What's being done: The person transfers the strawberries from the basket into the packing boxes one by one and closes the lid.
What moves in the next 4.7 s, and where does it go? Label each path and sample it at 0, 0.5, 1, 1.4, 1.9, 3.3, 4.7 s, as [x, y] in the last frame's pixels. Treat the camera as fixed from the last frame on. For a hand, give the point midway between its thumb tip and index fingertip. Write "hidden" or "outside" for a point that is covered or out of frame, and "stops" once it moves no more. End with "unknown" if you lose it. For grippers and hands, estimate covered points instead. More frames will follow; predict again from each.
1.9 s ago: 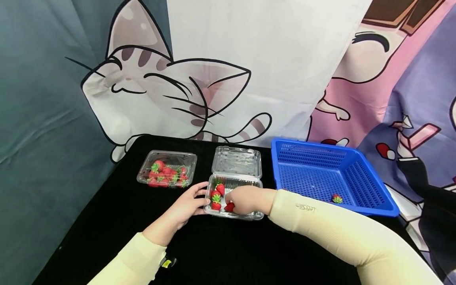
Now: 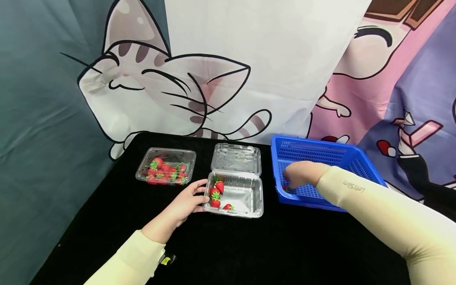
red strawberry: [286, 188] [287, 184] [288, 180] [288, 176] [291, 160] [226, 198] [226, 200]
right hand: [291, 186] [287, 186] [288, 188] [290, 180] [289, 166] [225, 201] [292, 173]

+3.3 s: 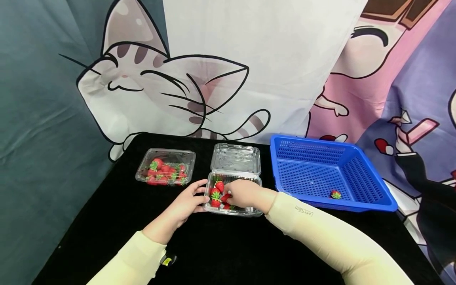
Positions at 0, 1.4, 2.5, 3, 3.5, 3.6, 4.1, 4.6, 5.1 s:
red strawberry: [336, 195] hidden [337, 195] [336, 192] [334, 189] [334, 186] [325, 166] [290, 160] [241, 180]
right hand: [225, 200] [291, 173] [339, 196] unknown

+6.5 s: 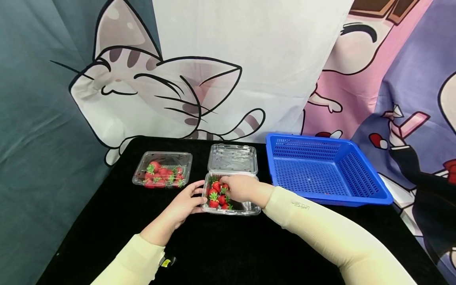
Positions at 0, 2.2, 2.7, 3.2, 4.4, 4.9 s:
red strawberry: hidden hidden hidden [328, 177] [242, 195] [236, 192]

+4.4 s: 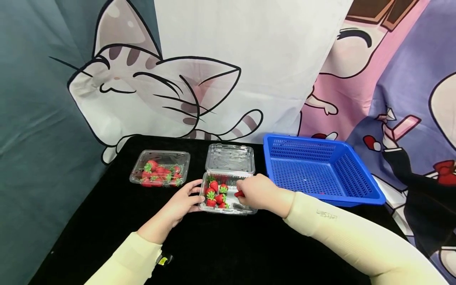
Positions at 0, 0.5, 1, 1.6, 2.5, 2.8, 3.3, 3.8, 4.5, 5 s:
red strawberry: [321, 194] [321, 194] [321, 194] hidden hidden hidden hidden [314, 157] [252, 179] [234, 193]
right hand: [242, 197] [234, 191] [232, 186] [257, 167] [319, 193] unknown

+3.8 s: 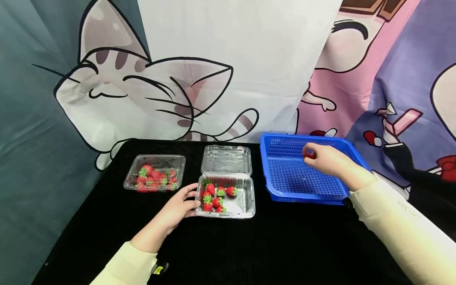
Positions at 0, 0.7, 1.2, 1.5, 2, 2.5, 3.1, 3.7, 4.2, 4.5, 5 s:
red strawberry: [311, 156] [248, 182] [231, 196] [229, 199] stops
right hand: [303, 159] [246, 184] [228, 200] [226, 202] [225, 201] [224, 198] [253, 192] [294, 179] [298, 185] [297, 192] [295, 193]

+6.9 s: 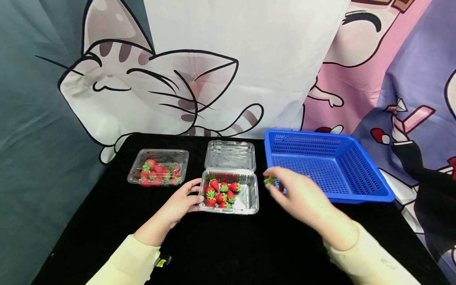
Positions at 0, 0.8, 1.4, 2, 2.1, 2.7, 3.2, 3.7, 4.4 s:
red strawberry: [271, 181] [245, 203] stops
right hand: [266, 181] [243, 204] [241, 200] [252, 189] [257, 188] [302, 180] [320, 184] [323, 194] [313, 195]

